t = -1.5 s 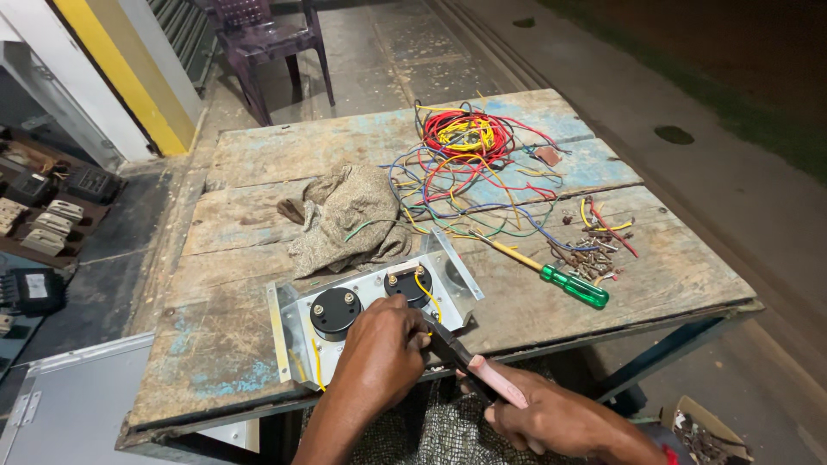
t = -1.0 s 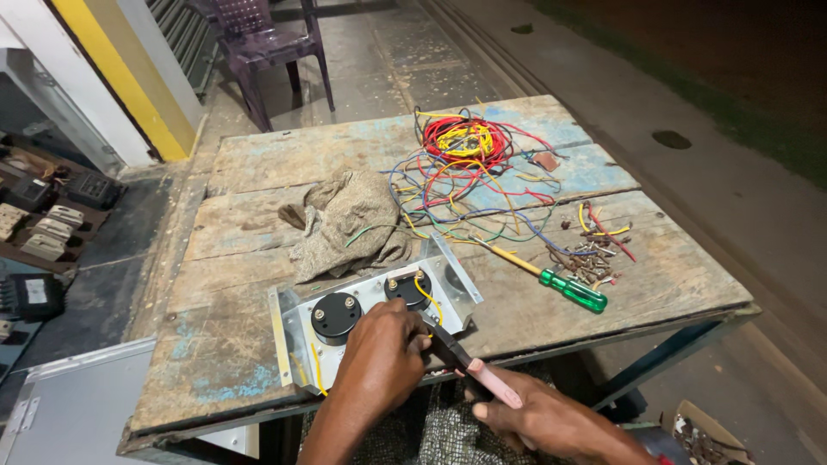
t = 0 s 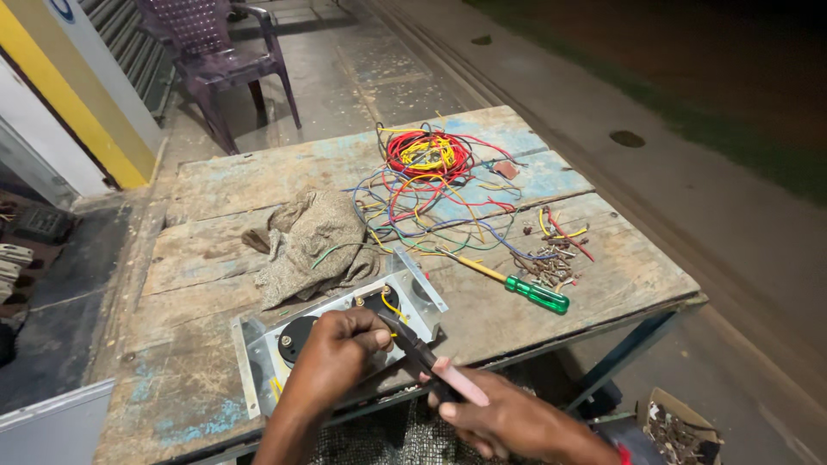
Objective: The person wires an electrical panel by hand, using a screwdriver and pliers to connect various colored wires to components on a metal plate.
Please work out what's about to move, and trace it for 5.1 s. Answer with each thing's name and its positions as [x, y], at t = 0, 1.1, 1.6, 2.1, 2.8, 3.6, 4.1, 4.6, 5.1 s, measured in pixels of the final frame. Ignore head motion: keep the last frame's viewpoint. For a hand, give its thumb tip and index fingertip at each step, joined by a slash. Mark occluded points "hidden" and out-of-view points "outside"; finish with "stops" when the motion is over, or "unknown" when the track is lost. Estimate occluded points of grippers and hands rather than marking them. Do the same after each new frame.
pink-handled pliers: [437, 367] [549, 286] [535, 292] [495, 338] [479, 317] [450, 307] [450, 310] [444, 306] [424, 317]
long yellow wire piece: [278, 385] [414, 226] [421, 270] stops
left hand: [387, 337]/[389, 350] [492, 269]/[500, 254] [391, 327]/[413, 288] [388, 324]/[405, 307] [402, 289]/[412, 278] [397, 300]/[410, 287] [406, 291]/[407, 290] [404, 288]/[404, 290] [385, 258]/[398, 290]
right hand: [447, 411]/[431, 394] [546, 320]/[519, 291] [525, 331]/[509, 297] [488, 392]/[475, 345] [485, 363]/[487, 297] [476, 343]/[468, 275] [474, 343]/[475, 309] [457, 346]/[471, 308] [412, 341]/[433, 300]

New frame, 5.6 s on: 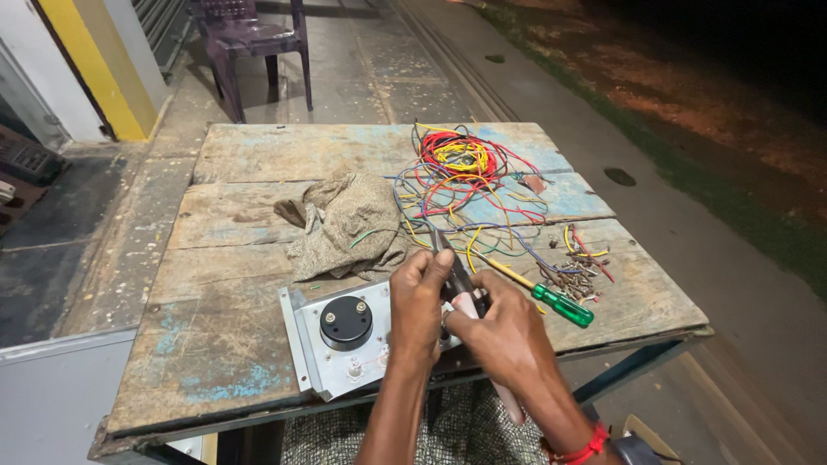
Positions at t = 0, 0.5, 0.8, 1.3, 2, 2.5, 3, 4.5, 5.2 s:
pink-handled pliers: [468, 302] [468, 278] [466, 270] [498, 246] [509, 285] [524, 300] stops
metal panel with two black meters: [380, 325] [376, 328] [374, 329] [360, 322] stops
short yellow wire lead: hidden hidden hidden [401, 259] [402, 260] hidden hidden [425, 286] [430, 291]
left hand: [449, 252]/[442, 281] [447, 253]/[451, 270] [445, 247]/[437, 270] [430, 243]/[423, 277] [417, 268]/[412, 261] [454, 282]/[453, 255] [461, 303]/[464, 283] [422, 294]/[428, 279] [419, 298]/[427, 288]
right hand: [455, 316]/[472, 283] [471, 298]/[478, 274] [454, 296]/[445, 273] [476, 259]/[480, 251] [486, 302]/[497, 282] [476, 337]/[469, 298] [459, 362]/[462, 330] [451, 295]/[444, 271] [437, 279]/[454, 290]

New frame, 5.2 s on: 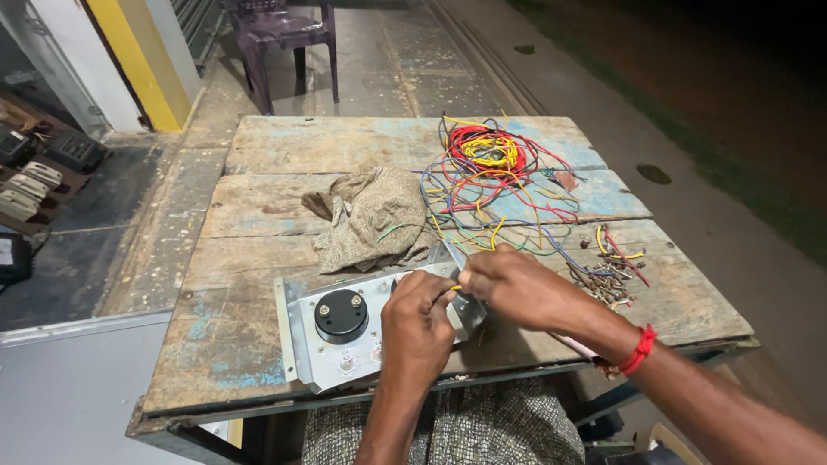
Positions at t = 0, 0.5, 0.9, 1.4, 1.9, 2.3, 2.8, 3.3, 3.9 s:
pink-handled pliers: [558, 336] [558, 336] [558, 336] [558, 336] [558, 336] [558, 336] [558, 336] [558, 336] [543, 299]
right hand: [462, 276]/[479, 288] [481, 294]/[461, 274] [469, 268]/[476, 296] [479, 294]/[467, 281] [477, 283]/[474, 262] [462, 297]/[465, 282] [492, 321]/[489, 273] [501, 354]/[496, 289] [517, 314]/[535, 282]

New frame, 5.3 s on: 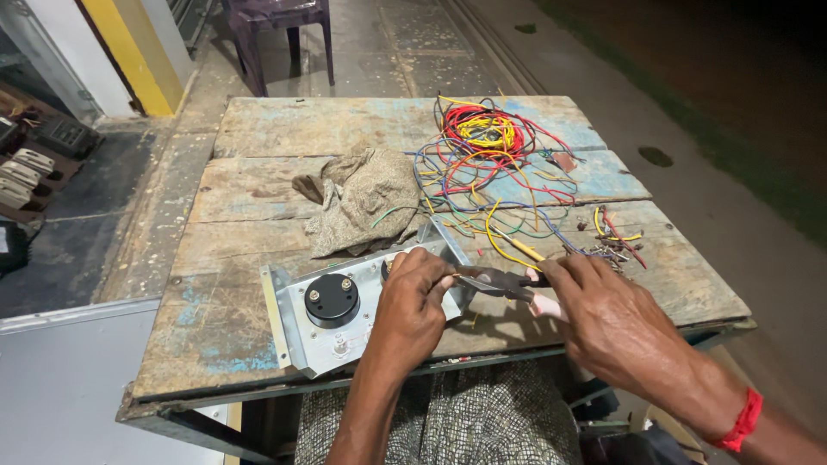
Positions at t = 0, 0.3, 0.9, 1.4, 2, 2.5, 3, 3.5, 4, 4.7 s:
pink-handled pliers: [538, 293] [535, 299] [559, 315] [550, 305] [534, 308] [558, 320] [537, 312] [537, 343] [532, 315] [554, 329]
right hand: [571, 328]/[544, 262] [568, 323]/[556, 296] [562, 342]/[537, 316] [555, 344]/[545, 285] [575, 348]/[560, 289] [564, 365]/[551, 325] [575, 352]/[559, 277] [558, 365]/[519, 365] [565, 357]/[549, 283] [574, 377]/[560, 333]

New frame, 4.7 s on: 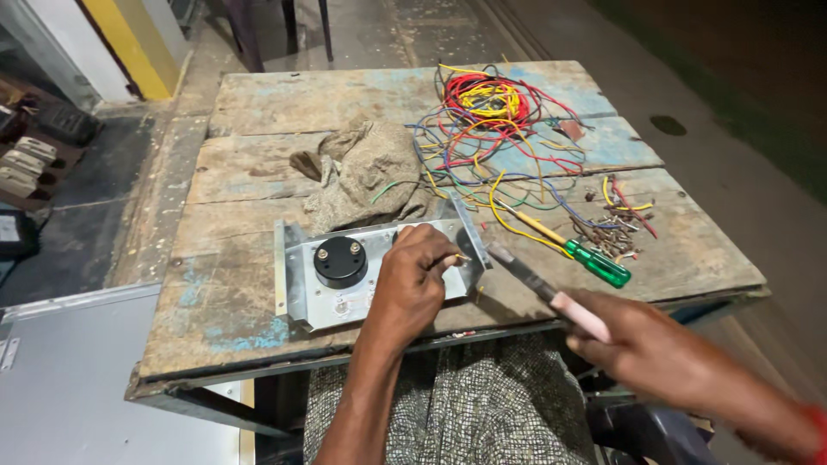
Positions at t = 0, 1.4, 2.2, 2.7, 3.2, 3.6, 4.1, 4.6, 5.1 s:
pink-handled pliers: [557, 300] [523, 259] stops
green-handled screwdriver: [570, 245] [570, 245] [581, 226] [610, 193] [530, 221] [524, 224] [518, 224] [490, 217] [491, 220]
short yellow wire lead: [457, 256] hidden [437, 248] stops
left hand: [452, 260]/[458, 256] [462, 255]/[458, 253] [438, 253]/[438, 214] [437, 301]/[424, 275] [445, 293]/[426, 277] stops
right hand: [577, 347]/[563, 304] [521, 288]/[537, 259] [595, 238]/[601, 227] [658, 148]/[702, 118] [559, 184]/[589, 153] [550, 188]/[579, 155] [542, 192]/[572, 154] [502, 185]/[517, 125] [499, 189]/[521, 130]

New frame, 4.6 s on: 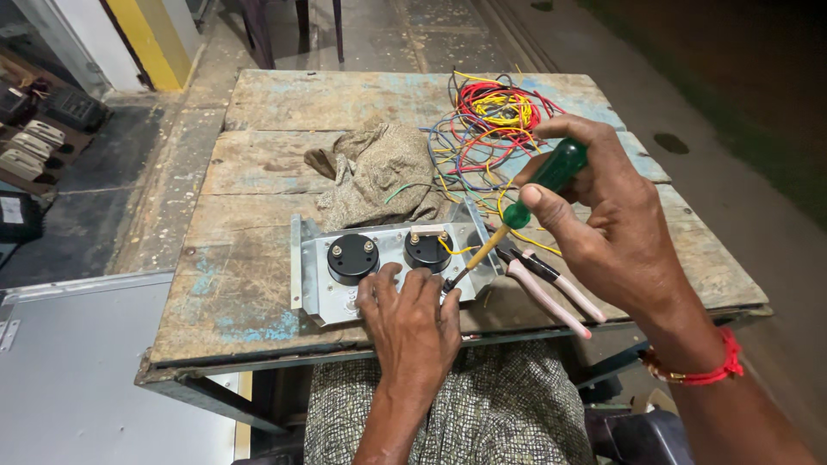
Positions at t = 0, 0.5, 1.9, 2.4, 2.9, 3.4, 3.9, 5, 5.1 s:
green-handled screwdriver: [514, 218] [515, 221] [515, 227] [505, 226] [501, 225] [500, 220] [496, 225] stops
right hand: [526, 189]/[544, 131] [522, 192]/[547, 137] [532, 202]/[548, 151] [507, 205]/[532, 174] [506, 206]/[524, 167] [511, 204]/[532, 154] [501, 206]/[519, 172] [502, 216]/[523, 181] [497, 219]/[506, 179]

